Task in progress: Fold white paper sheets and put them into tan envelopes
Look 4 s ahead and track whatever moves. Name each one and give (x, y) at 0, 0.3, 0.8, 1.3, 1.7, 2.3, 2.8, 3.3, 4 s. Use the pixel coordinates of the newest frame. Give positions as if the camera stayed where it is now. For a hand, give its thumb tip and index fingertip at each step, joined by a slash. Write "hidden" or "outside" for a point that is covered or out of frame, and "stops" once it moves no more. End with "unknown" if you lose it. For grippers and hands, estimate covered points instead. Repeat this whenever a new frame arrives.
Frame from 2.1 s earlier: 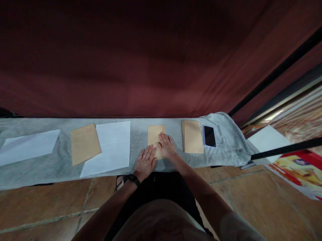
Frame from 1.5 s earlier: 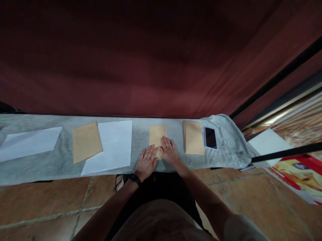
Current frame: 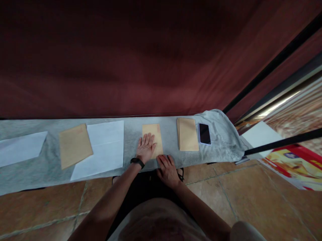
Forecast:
left hand: (155, 145)/(154, 136) (151, 156)/(152, 146) (154, 168)/(157, 158) (151, 169)/(154, 158) (146, 165)/(147, 157) (144, 160)/(149, 157) (153, 151)/(151, 147) (155, 156)/(152, 159) (160, 148)/(161, 141)
right hand: (158, 170)/(156, 158) (158, 169)/(157, 158) (162, 167)/(160, 157) (156, 169)/(157, 159) (159, 167)/(160, 157) (157, 160)/(156, 151) (162, 150)/(160, 151) (157, 159)/(153, 160) (155, 169)/(154, 159)

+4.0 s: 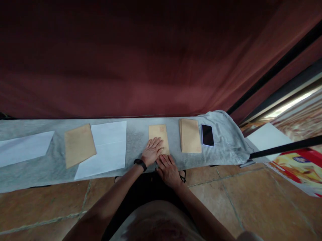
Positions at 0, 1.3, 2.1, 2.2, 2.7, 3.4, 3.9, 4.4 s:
left hand: (162, 149)/(163, 142) (162, 161)/(164, 150) (156, 174)/(157, 158) (155, 173)/(156, 158) (153, 173)/(156, 160) (164, 173)/(163, 158) (163, 159)/(161, 147) (165, 147)/(165, 139)
right hand: (157, 170)/(156, 160) (163, 167)/(157, 160) (166, 166)/(163, 158) (167, 166)/(164, 158) (161, 168)/(158, 159) (165, 167)/(163, 159) stops

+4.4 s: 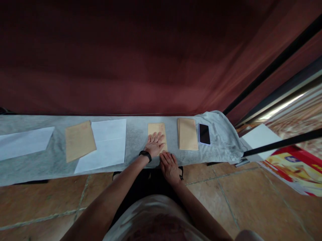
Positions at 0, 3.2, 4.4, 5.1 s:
left hand: (164, 145)/(164, 137) (160, 157)/(164, 149) (161, 162)/(164, 155) (162, 163)/(165, 155)
right hand: (162, 163)/(160, 155) (163, 153)/(164, 158) (159, 153)/(156, 148) (159, 135)/(161, 128)

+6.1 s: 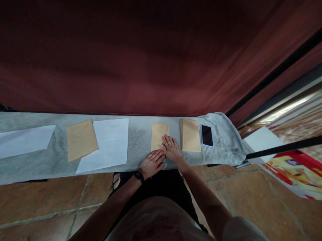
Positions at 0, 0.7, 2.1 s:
left hand: (164, 164)/(166, 157) (161, 162)/(164, 156) (168, 143)/(164, 133)
right hand: (163, 146)/(163, 137) (167, 163)/(164, 154) (169, 162)/(166, 156)

